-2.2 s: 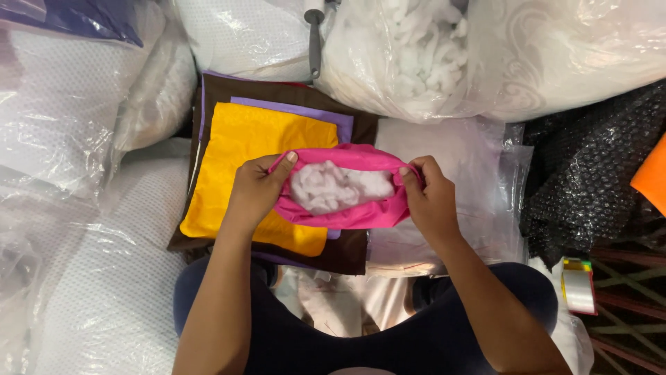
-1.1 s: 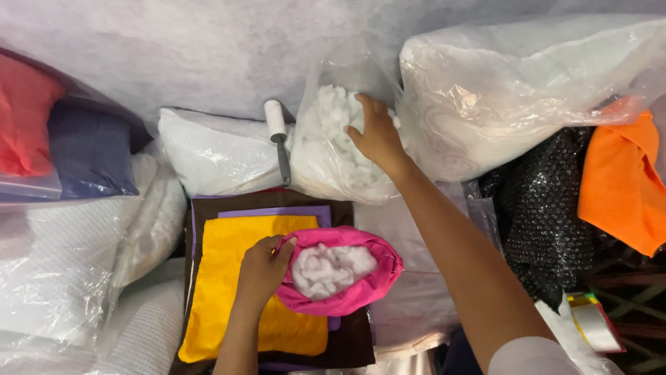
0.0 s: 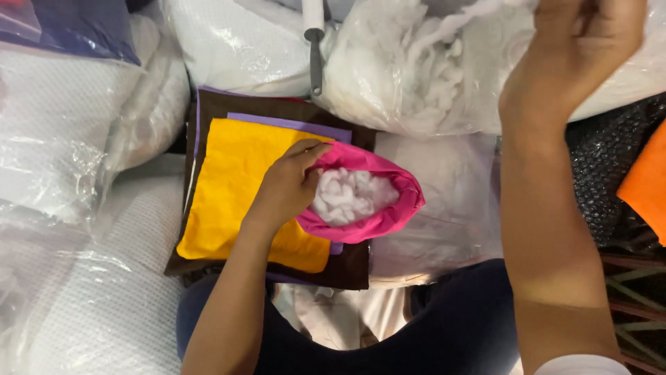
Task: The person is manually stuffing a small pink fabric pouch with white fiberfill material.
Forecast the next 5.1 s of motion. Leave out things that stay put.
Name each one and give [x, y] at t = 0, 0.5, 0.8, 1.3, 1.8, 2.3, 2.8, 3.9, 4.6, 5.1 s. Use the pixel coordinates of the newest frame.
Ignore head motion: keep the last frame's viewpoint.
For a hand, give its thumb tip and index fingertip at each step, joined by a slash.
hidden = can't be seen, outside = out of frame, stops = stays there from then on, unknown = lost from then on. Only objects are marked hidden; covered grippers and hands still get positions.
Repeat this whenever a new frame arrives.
tuft of white fiberfill: [473, 16] [414, 158] [362, 181] [354, 182] hidden hidden hidden hidden hidden hidden
left hand: [314, 172]/[331, 146] [319, 175]/[335, 144] [318, 174]/[332, 141] [331, 181]/[336, 140] [330, 185]/[337, 139] [325, 204]/[323, 136] [331, 216]/[332, 146] [333, 194]/[333, 170] [350, 207]/[322, 159] [319, 207]/[313, 158]
right hand: outside/[570, 20] [438, 154]/[435, 149] [384, 191]/[375, 176] [366, 195]/[366, 187] [345, 212]/[337, 197] [385, 185]/[396, 174] [419, 201]/[424, 177] [371, 219]/[362, 213] [370, 224]/[361, 212] [378, 223]/[371, 213]

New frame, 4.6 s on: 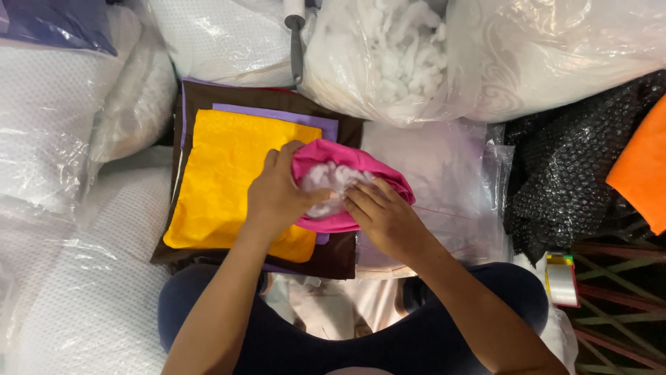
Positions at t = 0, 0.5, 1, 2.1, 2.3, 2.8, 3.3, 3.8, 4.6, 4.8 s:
pink fabric pouch: [349, 185] [348, 188] [343, 193] [356, 182] [351, 176] [351, 190] [367, 188] stops
left hand: [330, 195]/[303, 147] [301, 196]/[295, 146] [303, 164]/[299, 171] [294, 150]/[303, 153] [281, 146]/[291, 150] [291, 157]/[293, 163] [338, 167]/[335, 138] [337, 152]/[336, 153] [327, 195]/[322, 157] [331, 174]/[318, 150]
right hand: [353, 212]/[344, 201] [361, 212]/[354, 202] [398, 185]/[400, 185] [417, 183]/[420, 174] [414, 184]/[412, 169] [406, 185]/[405, 178] [412, 178]/[411, 170] [370, 211]/[369, 187] [368, 218]/[361, 210] [362, 217]/[354, 209]

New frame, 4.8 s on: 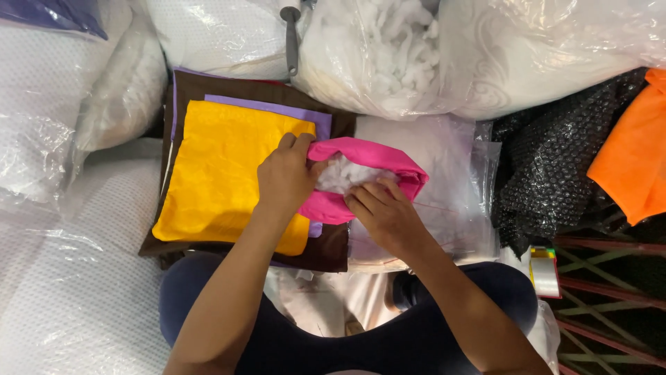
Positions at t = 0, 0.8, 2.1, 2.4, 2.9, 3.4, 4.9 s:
pink fabric pouch: [362, 179] [350, 172] [360, 173] [352, 168] [353, 168] [349, 171] [350, 178]
tuft of white fiberfill: hidden [421, 53] [439, 77] [350, 155] [337, 159] hidden hidden
left hand: [325, 164]/[313, 140] [310, 178]/[299, 147] [315, 182]/[314, 139] [312, 182]/[309, 130] [309, 189]/[308, 132] [300, 187]/[294, 131] [290, 163]/[291, 170]
right hand: [355, 207]/[347, 199] [416, 69]/[423, 50] [484, 69]/[500, 68] [380, 166]/[371, 159] [343, 189]/[341, 164] [393, 169]/[409, 150] [409, 167]/[425, 157]

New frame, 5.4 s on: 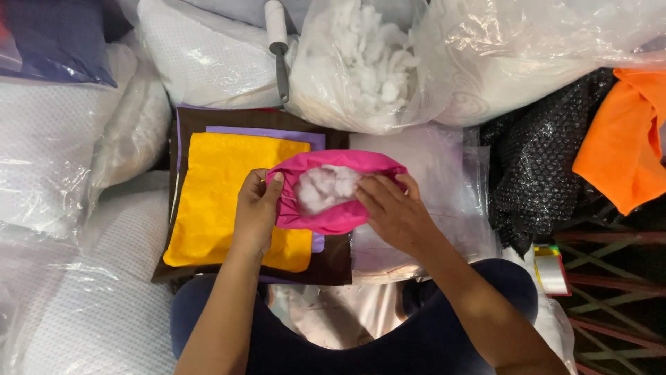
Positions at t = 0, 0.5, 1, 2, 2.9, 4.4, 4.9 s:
tuft of white fiberfill: hidden hidden hidden hidden [360, 64] [320, 189] hidden
left hand: [280, 173]/[285, 178] [306, 184]/[296, 176] [296, 199]/[274, 168] [467, 221]/[479, 208] [295, 169]/[281, 143] [294, 189]/[290, 171] [297, 182]/[297, 166]
right hand: [362, 211]/[356, 189] [324, 222]/[314, 210] [367, 203]/[356, 189] [339, 241]/[327, 257] [355, 68]/[359, 59] [338, 193]/[332, 189] [318, 209]/[308, 199]

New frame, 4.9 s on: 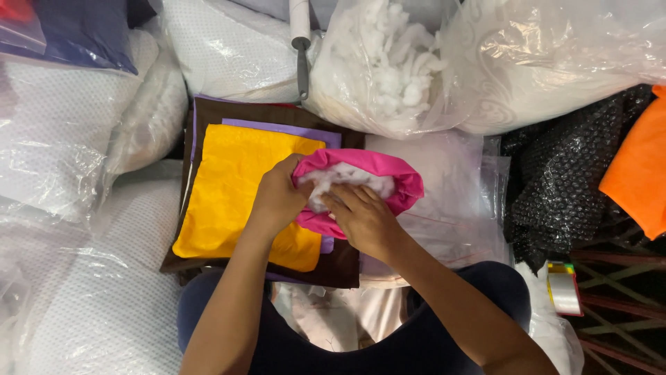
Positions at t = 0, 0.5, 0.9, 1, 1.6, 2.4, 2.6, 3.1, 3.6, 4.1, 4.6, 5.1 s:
left hand: [314, 182]/[314, 165] [312, 184]/[306, 166] [302, 179]/[302, 168] [300, 178]/[299, 168] [294, 166]/[297, 158] [307, 160]/[311, 153] [307, 160]/[311, 154] [308, 160]/[311, 157] [332, 178]/[310, 139] [338, 186]/[340, 178] [342, 191]/[342, 184] [335, 193]/[332, 163]
right hand: [333, 211]/[323, 200] [330, 219]/[323, 192] [332, 229]/[325, 202] [346, 224]/[342, 203] [391, 201]/[398, 197] [361, 190]/[361, 185] [354, 191]/[356, 183] [361, 187]/[362, 187] [362, 186]/[359, 186] [382, 180]/[378, 184] [381, 183]/[377, 188] [351, 285]/[335, 284]

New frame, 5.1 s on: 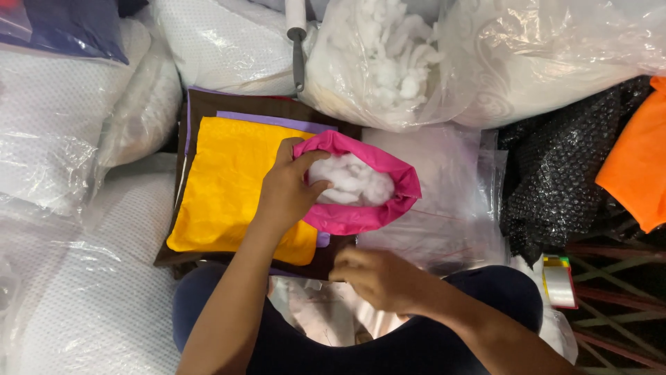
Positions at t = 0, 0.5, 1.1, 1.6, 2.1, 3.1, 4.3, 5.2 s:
pink fabric pouch: [356, 182] [341, 193] [347, 186] [340, 189] [347, 199] [351, 185] [349, 198] [344, 197]
left hand: [331, 186]/[328, 156] [312, 162]/[286, 118] [332, 206]/[321, 172] [300, 190]/[319, 171] [317, 201]/[299, 201] [313, 192]/[299, 164] [319, 173]/[323, 169] [309, 168]/[314, 163]
right hand: [346, 279]/[330, 277] [388, 182]/[385, 185] [378, 150]/[389, 140] [385, 154]/[394, 144] [400, 192]/[396, 162] [371, 193]/[367, 182] [320, 251]/[320, 223] [445, 40]/[448, 26]

